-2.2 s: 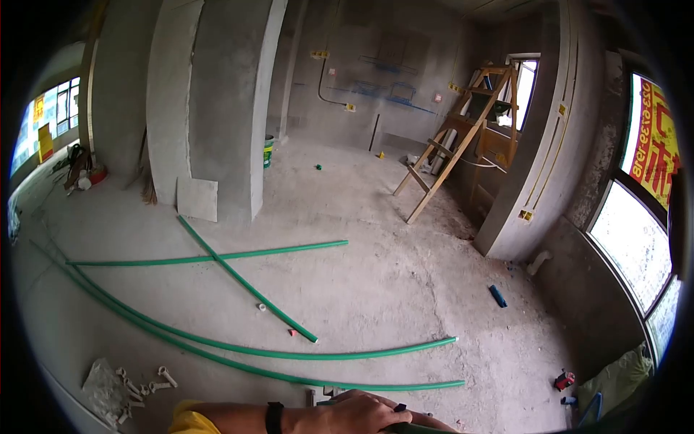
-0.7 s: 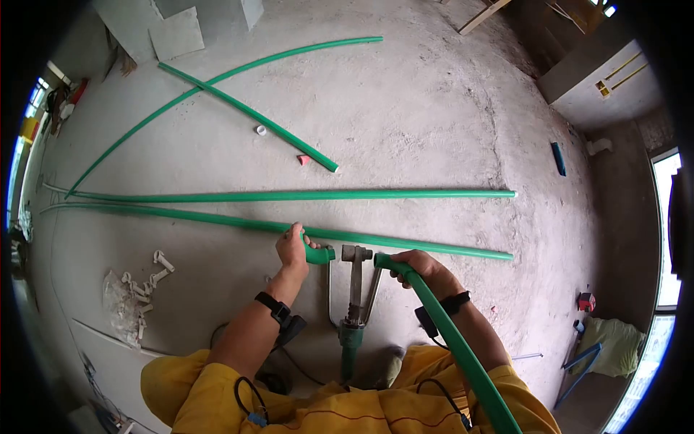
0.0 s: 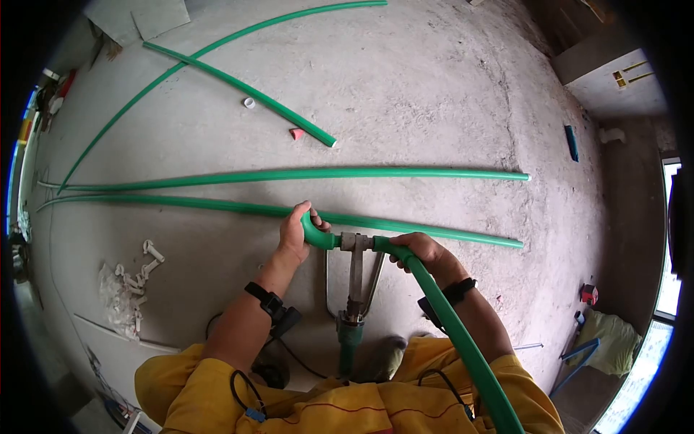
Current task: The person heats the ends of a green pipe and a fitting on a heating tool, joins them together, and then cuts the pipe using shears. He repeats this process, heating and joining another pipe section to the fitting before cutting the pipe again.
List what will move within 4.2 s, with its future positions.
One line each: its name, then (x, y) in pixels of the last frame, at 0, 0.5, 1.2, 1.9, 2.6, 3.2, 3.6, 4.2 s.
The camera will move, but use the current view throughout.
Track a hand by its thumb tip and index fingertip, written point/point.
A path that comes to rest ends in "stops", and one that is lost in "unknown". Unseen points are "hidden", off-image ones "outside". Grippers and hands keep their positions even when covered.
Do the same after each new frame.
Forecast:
green curved elbow fitting: (316, 237) (315, 244) (306, 300) (315, 303) (315, 304) (319, 298) (326, 293) (331, 287)
green pipe with elbow end: (458, 331) (459, 331) (449, 389) (448, 396) (447, 399) (446, 398) (448, 391) (450, 389)
pipe heating tool with metal stand: (355, 299) (355, 299) (360, 345) (359, 348) (357, 350) (358, 350) (357, 344) (356, 340)
left hand: (307, 202)/(312, 213) (302, 211)/(307, 221) (292, 265)/(300, 274) (299, 266)/(307, 275) (302, 267)/(310, 277) (306, 261)/(313, 272) (312, 254)/(320, 266) (320, 249)/(325, 259)
right hand: (393, 238)/(387, 251) (394, 239)/(386, 253) (402, 299)/(391, 308) (406, 307)/(399, 318) (406, 321)/(394, 322) (403, 308)/(396, 324) (405, 303)/(397, 319) (406, 302)/(397, 316)

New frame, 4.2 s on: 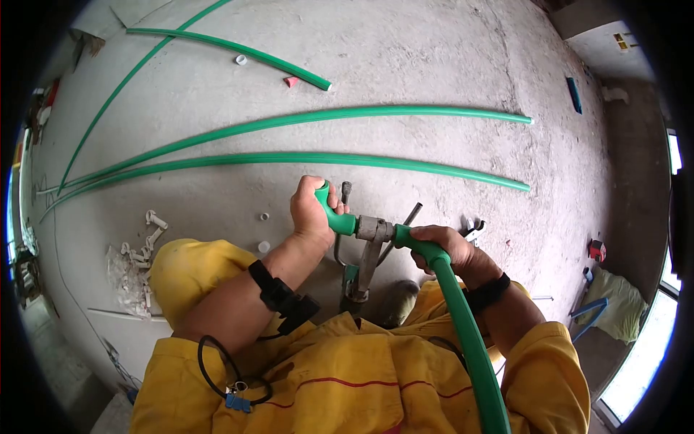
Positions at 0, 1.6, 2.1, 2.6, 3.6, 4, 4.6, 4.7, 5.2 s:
right hand: (414, 232)/(405, 248) (414, 236)/(409, 255) (414, 236)/(402, 256) (414, 236)/(404, 255) (414, 237)/(402, 255) (414, 238)/(403, 255) (415, 237)/(404, 254) (419, 238)/(408, 254) (418, 263)/(413, 257)

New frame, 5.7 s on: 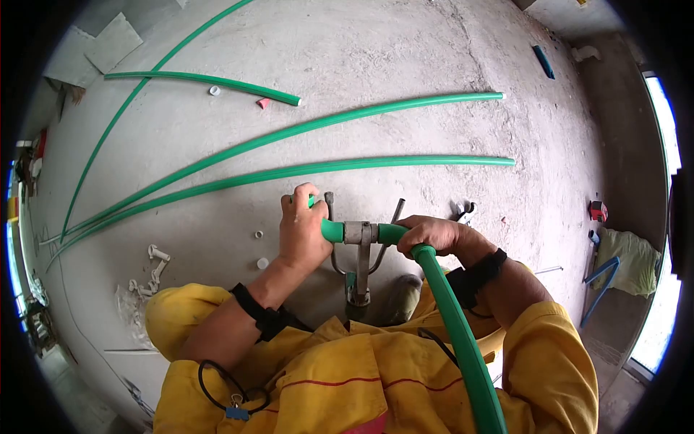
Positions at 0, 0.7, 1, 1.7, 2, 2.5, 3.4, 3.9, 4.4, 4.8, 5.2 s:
left hand: (325, 226)/(322, 220) (333, 240)/(313, 190) (335, 243)/(314, 192) (336, 241)/(314, 191) (336, 240)/(315, 191) (337, 236)/(316, 186) (339, 235)/(319, 184) (339, 234)/(318, 185) (331, 198)/(320, 181) (308, 173)/(312, 190) (306, 167)/(313, 189)

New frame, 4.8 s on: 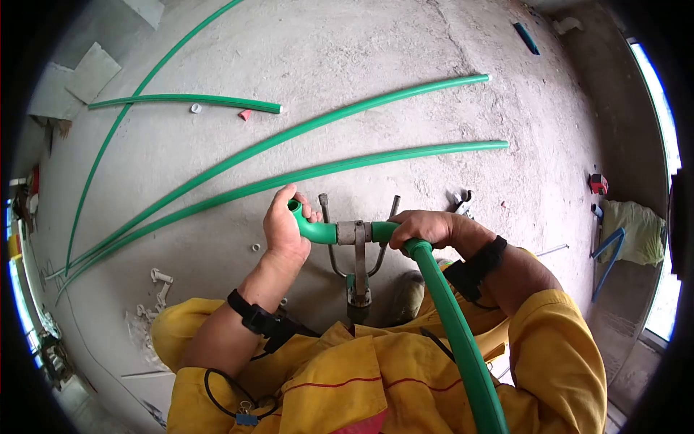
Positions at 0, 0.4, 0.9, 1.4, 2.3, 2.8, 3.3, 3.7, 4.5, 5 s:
green curved elbow fitting: (309, 230) (310, 229) (309, 231) (307, 231) (309, 225) (312, 222) (315, 218) (305, 230) (332, 314) (332, 315)
green pipe with elbow end: (458, 325) (459, 325) (459, 322) (460, 322) (459, 320) (458, 319) (463, 315) (462, 306) (468, 282) (494, 267)
pipe heating tool with metal stand: (360, 282) (359, 283) (360, 284) (356, 284) (358, 279) (361, 276) (365, 273) (369, 260) (371, 251) (372, 251)
left hand: (292, 183)/(298, 200) (289, 177)/(299, 199) (294, 187)/(302, 205) (288, 195)/(297, 206) (288, 189)/(297, 200) (292, 185)/(300, 198) (294, 182)/(301, 191) (297, 190)/(303, 202) (378, 282)/(353, 285) (379, 280)/(348, 287)
right hand: (399, 252)/(388, 250) (402, 253)/(395, 253) (396, 247)/(389, 248) (389, 233)/(383, 245) (389, 225)/(390, 236) (391, 222)/(390, 232) (398, 219)/(404, 229) (400, 203)/(401, 213) (397, 183)/(396, 194) (412, 168)/(413, 177)

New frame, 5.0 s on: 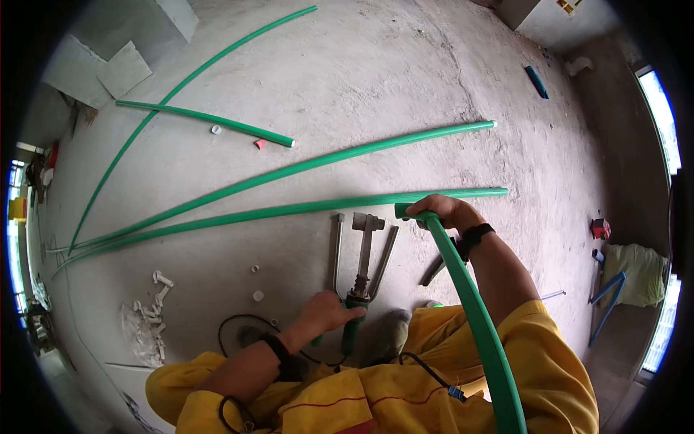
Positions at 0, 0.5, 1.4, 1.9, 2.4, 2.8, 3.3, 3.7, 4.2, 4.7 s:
green curved elbow fitting: (316, 340) (257, 282) (273, 301) (281, 311) (292, 323) (294, 325) (299, 318) stops
green pipe with elbow end: (477, 310) (438, 385) (407, 392) (411, 398) (409, 397) (407, 399) (397, 396) stops
pipe heating tool with metal stand: (360, 285) (331, 288) stops
left hand: (363, 312)/(334, 316) (241, 214)/(250, 234) unknown
right hand: (406, 211)/(407, 220) (389, 307)/(380, 314) (353, 321)/(344, 320) (355, 326)/(347, 328) (354, 334)/(346, 335) (351, 336)/(342, 333) (345, 332)/(341, 338) (343, 330)/(340, 333) (340, 330)/(343, 339) (341, 331)/(344, 340)

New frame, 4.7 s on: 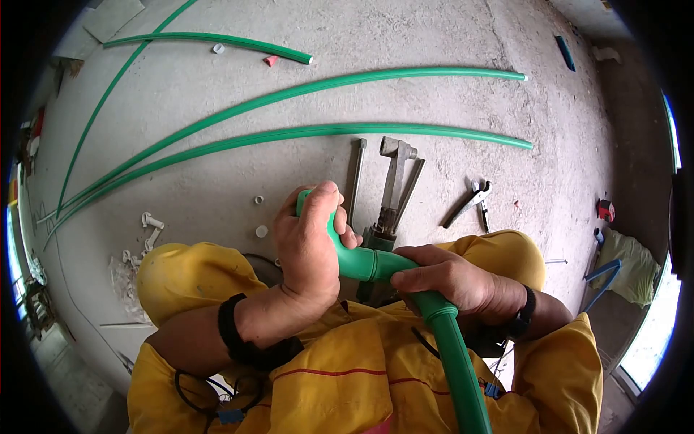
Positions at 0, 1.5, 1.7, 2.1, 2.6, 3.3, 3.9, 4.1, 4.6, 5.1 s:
green curved elbow fitting: (340, 257) (322, 145) (272, 91) hidden hidden (150, 311) (169, 330) (170, 316) (162, 332) (158, 329)
green pipe with elbow end: (454, 358) (462, 342) (455, 341) (513, 159) hidden outside outside (193, 433) (159, 348) (148, 324)
left hand: (327, 183)/(336, 199) (341, 190)/(377, 168) (336, 162)/(358, 138) outside unknown
right hand: (394, 277)/(389, 287) (411, 241)/(385, 248) (438, 271)/(368, 261) unknown

